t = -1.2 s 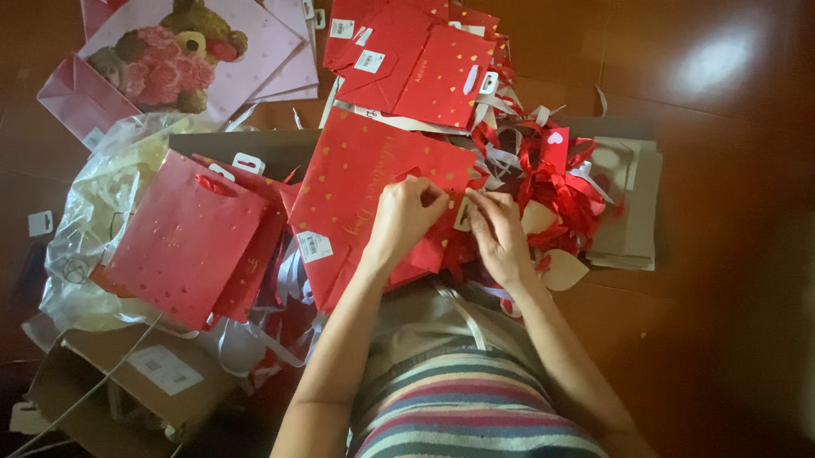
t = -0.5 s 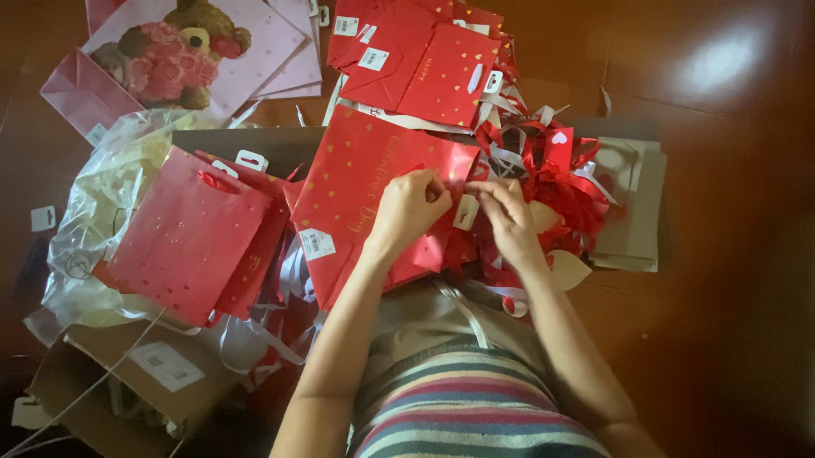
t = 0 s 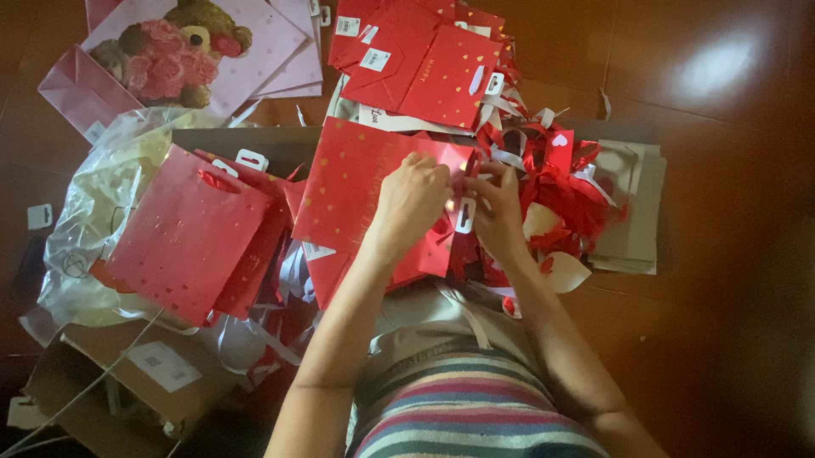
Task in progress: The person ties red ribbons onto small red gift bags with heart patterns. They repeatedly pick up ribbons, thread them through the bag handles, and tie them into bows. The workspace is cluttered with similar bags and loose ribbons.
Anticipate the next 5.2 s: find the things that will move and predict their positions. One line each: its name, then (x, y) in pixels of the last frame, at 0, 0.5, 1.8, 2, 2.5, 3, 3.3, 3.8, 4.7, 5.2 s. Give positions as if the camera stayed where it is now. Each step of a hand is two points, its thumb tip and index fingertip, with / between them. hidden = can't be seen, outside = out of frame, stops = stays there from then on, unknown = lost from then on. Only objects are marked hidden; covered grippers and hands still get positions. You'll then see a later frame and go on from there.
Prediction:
red gift bag with gold hearts and lettering: (379, 197) (388, 209) (391, 199) (392, 195) (414, 189) (404, 178) (404, 171) (406, 176) (393, 161) (399, 178)
red satin ribbon: hidden (458, 180) (507, 191) (449, 185) (468, 201) (450, 182) (450, 177) (460, 190) (429, 164) (457, 186)
left hand: (446, 185)/(438, 185) (446, 180)/(443, 177) (459, 212)/(436, 213) (459, 204)/(440, 213) (471, 239)/(452, 243) (451, 214)/(433, 228) (450, 207)/(433, 221) (454, 214)/(435, 228) (433, 204)/(412, 223) (467, 231)/(456, 237)
right hand: (462, 199)/(459, 183) (468, 199)/(468, 183) (577, 179)/(573, 170) (479, 251)/(472, 252) (446, 257)/(448, 250) (509, 223)/(515, 188) (502, 215)/(500, 198) (506, 223)/(499, 200) (466, 299)/(461, 231) (483, 253)/(482, 202)

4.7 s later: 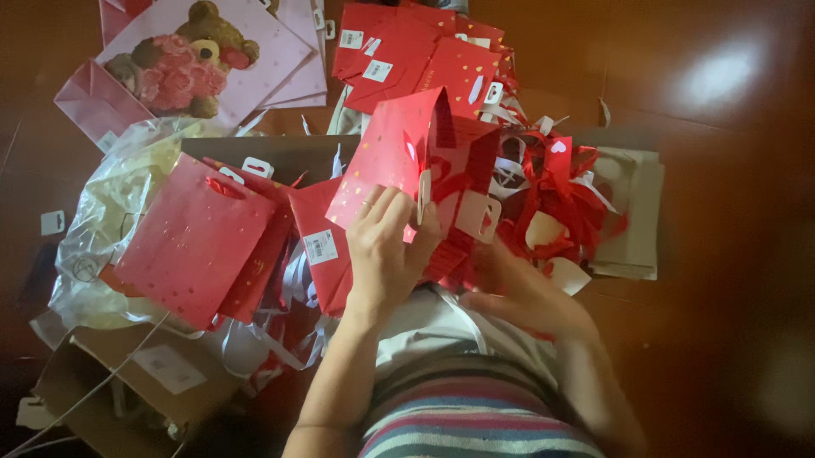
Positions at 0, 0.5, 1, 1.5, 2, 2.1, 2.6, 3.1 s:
red gift bag with gold hearts and lettering: (392, 165) (398, 182) (368, 170) (408, 193) (395, 190) (397, 192) (392, 202) (440, 80)
red satin ribbon: (427, 168) (455, 190) (435, 180) (465, 196) (454, 190) (454, 190) (456, 198) (497, 89)
left hand: (432, 207)/(411, 226) (465, 233)/(455, 240) (441, 240)/(430, 214) (464, 250)/(461, 242) (455, 242)/(448, 234) (455, 242)/(450, 232) (463, 255)/(451, 239) (453, 233)/(447, 225)
right hand: (465, 300)/(460, 234) (482, 255)/(480, 205) (475, 231)/(460, 197) (471, 217)/(461, 205) (498, 205)/(491, 195) (485, 226)/(481, 213) (464, 222)/(472, 223) (502, 102)/(495, 102)

